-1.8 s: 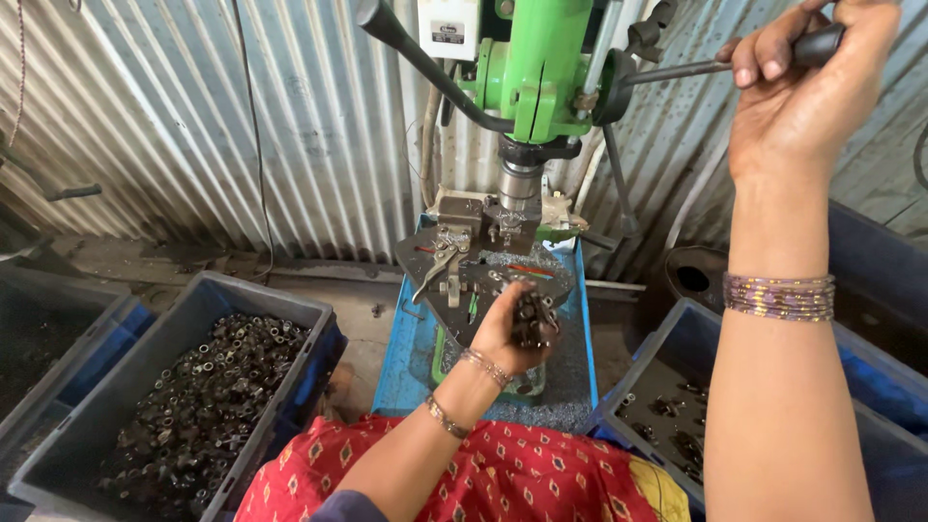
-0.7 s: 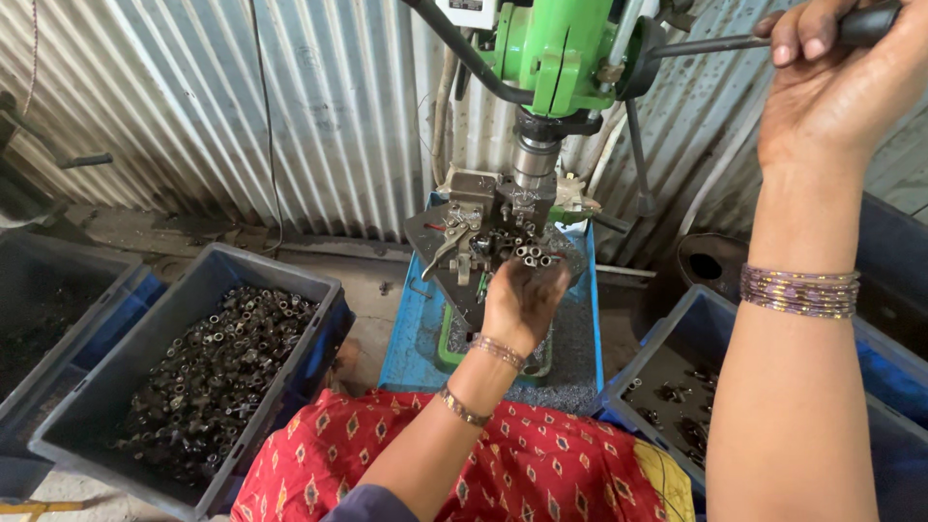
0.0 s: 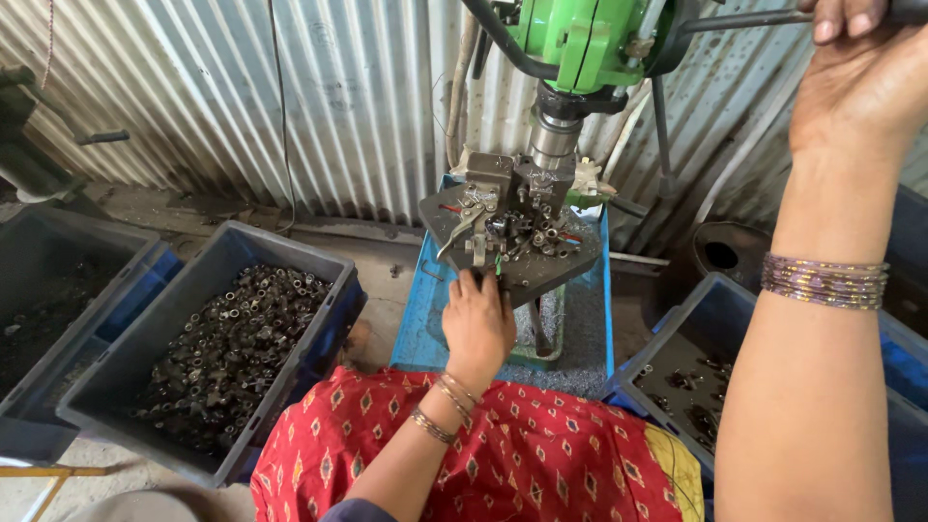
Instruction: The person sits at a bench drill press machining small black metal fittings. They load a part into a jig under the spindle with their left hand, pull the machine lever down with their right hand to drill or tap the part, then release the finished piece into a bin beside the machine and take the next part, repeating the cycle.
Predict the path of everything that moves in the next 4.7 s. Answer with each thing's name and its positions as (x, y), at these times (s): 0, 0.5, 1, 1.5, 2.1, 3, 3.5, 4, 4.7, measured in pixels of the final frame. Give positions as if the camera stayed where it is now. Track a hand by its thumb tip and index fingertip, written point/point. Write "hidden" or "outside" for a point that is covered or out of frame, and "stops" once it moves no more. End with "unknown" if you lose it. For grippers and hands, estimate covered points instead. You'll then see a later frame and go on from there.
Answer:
drill press feed lever with black grip: (798, 17) (798, 20) (794, 24) (799, 24) (808, 41) (780, 81) (783, 87) (780, 90) (776, 96)
metal toggle clamp: (471, 225) (471, 225) (471, 225) (471, 224) (498, 220) stops
small black metal fitting: hidden (535, 273) (523, 216) hidden hidden hidden hidden hidden hidden
left hand: (504, 297)/(488, 276) (545, 282)/(544, 267) (530, 213)/(529, 210) (513, 223)/(507, 200) (498, 164)/(480, 155) (484, 160)/(480, 154) stops
right hand: outside/(874, 29) outside/(873, 23) outside/(896, 1) outside/(891, 11) outside/(896, 49) (926, 102)/(872, 118) (911, 117)/(861, 133) (903, 125)/(854, 141) (891, 129)/(845, 149)

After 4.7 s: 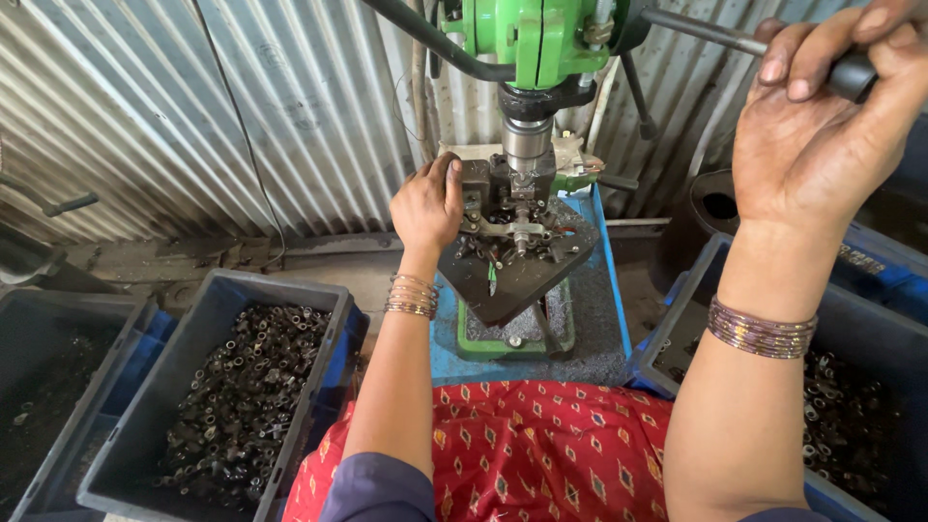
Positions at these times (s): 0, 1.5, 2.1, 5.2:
drill press feed lever with black grip: (757, 48) (749, 63) (752, 67) hidden
metal toggle clamp: (484, 225) (484, 225) (487, 226) (461, 238)
left hand: (455, 162)/(451, 156) (454, 162)/(451, 156) (459, 161)/(454, 156) (521, 212)/(516, 205)
right hand: (891, 63)/(842, 94) (870, 84)/(830, 117) (848, 91)/(818, 124) unknown

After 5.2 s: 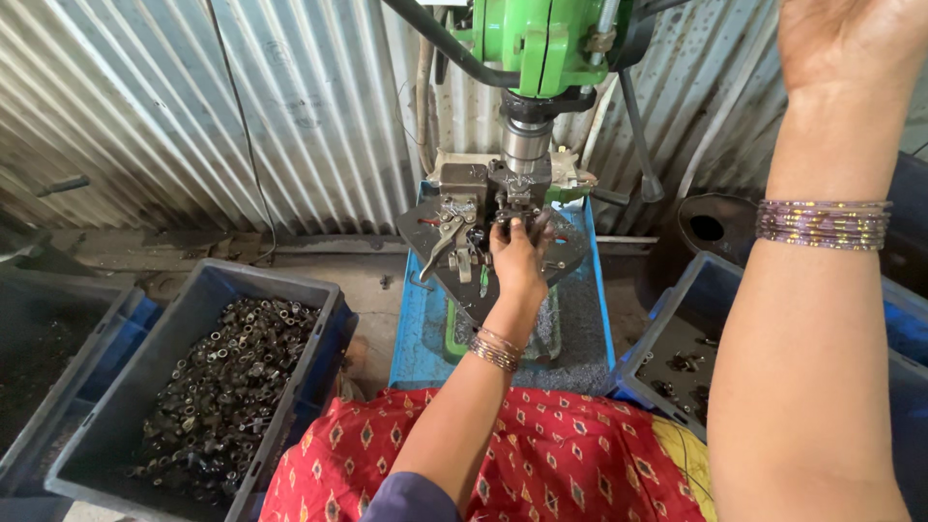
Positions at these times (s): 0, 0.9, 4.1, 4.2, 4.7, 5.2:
drill press feed lever with black grip: hidden outside hidden (767, 73) (765, 79) (767, 85)
metal toggle clamp: (455, 242) (481, 228) (488, 233) stops
left hand: (515, 220)/(511, 213) (459, 167)/(436, 147) (469, 173)/(455, 159) stops

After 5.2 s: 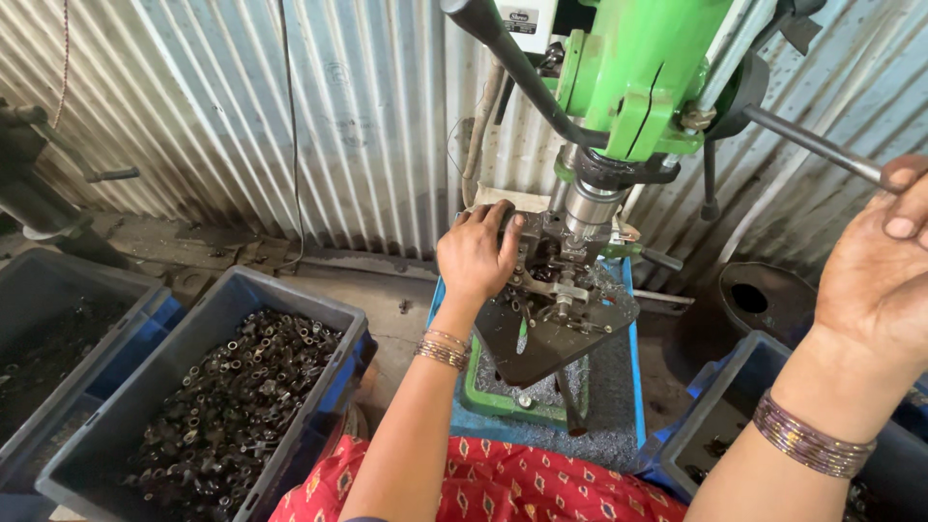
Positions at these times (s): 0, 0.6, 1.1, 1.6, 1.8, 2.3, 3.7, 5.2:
drill press feed lever with black grip: (863, 170) (867, 175) (861, 178) (852, 184) (842, 189) (862, 129) (884, 47) (885, 53)
metal toggle clamp: (526, 281) (529, 282) (528, 280) (527, 280) (527, 279) (502, 266) (492, 282) (508, 271)
left hand: (518, 218)/(504, 202) (520, 217)/(504, 202) (518, 218)/(503, 201) (517, 216)/(502, 199) (517, 216)/(502, 200) (516, 258)/(471, 230) (581, 299)/(580, 289) (501, 258)/(493, 237)
right hand: outside/(922, 252) outside/(923, 266) outside outside outside/(923, 264) outside outside outside

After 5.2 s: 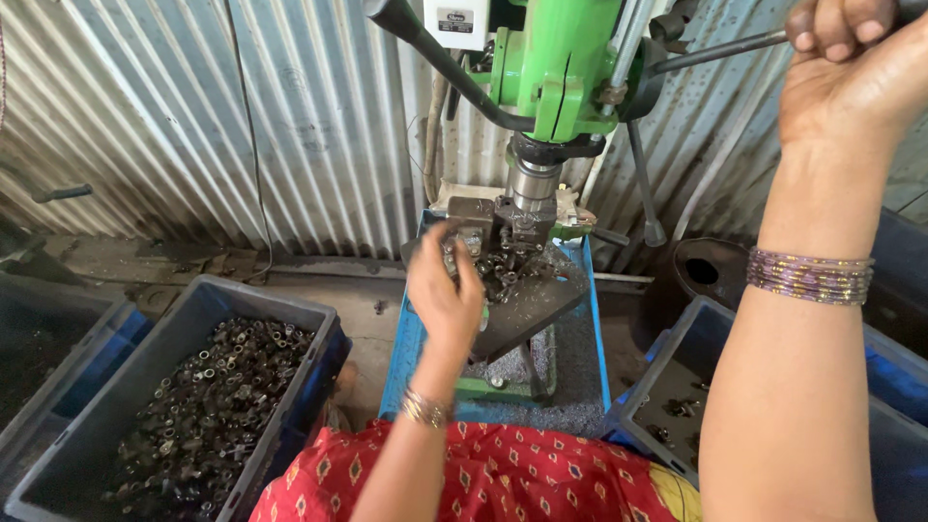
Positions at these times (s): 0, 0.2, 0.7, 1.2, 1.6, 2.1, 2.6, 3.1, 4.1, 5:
drill press feed lever with black grip: (780, 38) (782, 38) (770, 98) (761, 106) (758, 111) (753, 116) (751, 122) (748, 122) (743, 131) (741, 137)
metal toggle clamp: (467, 255) (484, 262) stops
left hand: (460, 245)/(452, 226) (461, 203)/(444, 187) (477, 205)/(459, 190) (471, 204)/(458, 191) stops
right hand: outside/(879, 50) outside/(884, 50) (877, 89)/(842, 135) (863, 114)/(824, 159) (860, 126)/(819, 166) (856, 133)/(816, 172) (857, 140)/(816, 178) (855, 144)/(814, 178) (854, 153)/(812, 185) (853, 161)/(816, 188)

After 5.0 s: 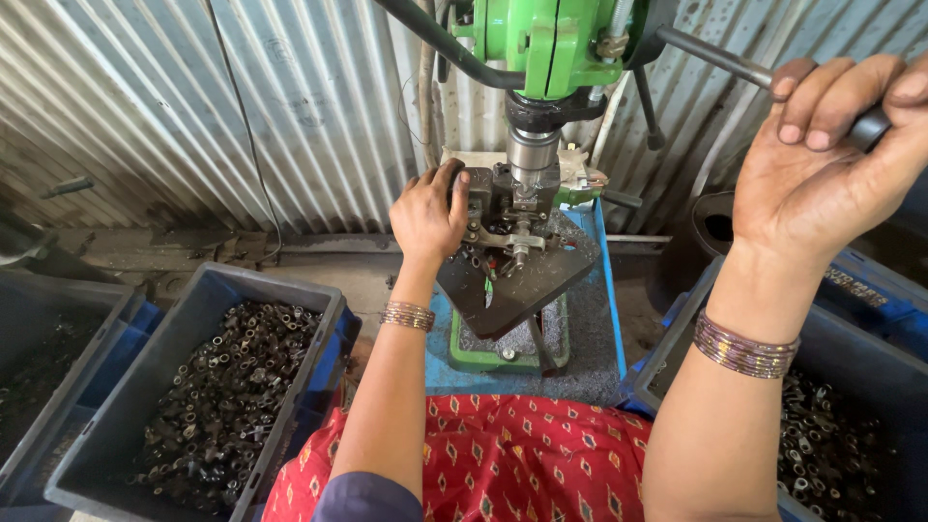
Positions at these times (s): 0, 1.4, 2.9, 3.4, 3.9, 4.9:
drill press feed lever with black grip: (766, 78) (734, 122) hidden outside outside outside
dark steel jig plate with blocks: (512, 252) (512, 251) (495, 240) stops
metal toggle clamp: (486, 236) (487, 236) (457, 242) stops
small black metal fitting: hidden hidden hidden hidden (546, 226) (520, 225)
left hand: (464, 173)/(453, 160) (466, 173)/(455, 161) (556, 251)/(557, 236) (559, 245)/(555, 242) (550, 241)/(544, 222) (524, 224)/(525, 218)
right hand: (900, 97)/(853, 132) (865, 144)/(824, 168) unknown

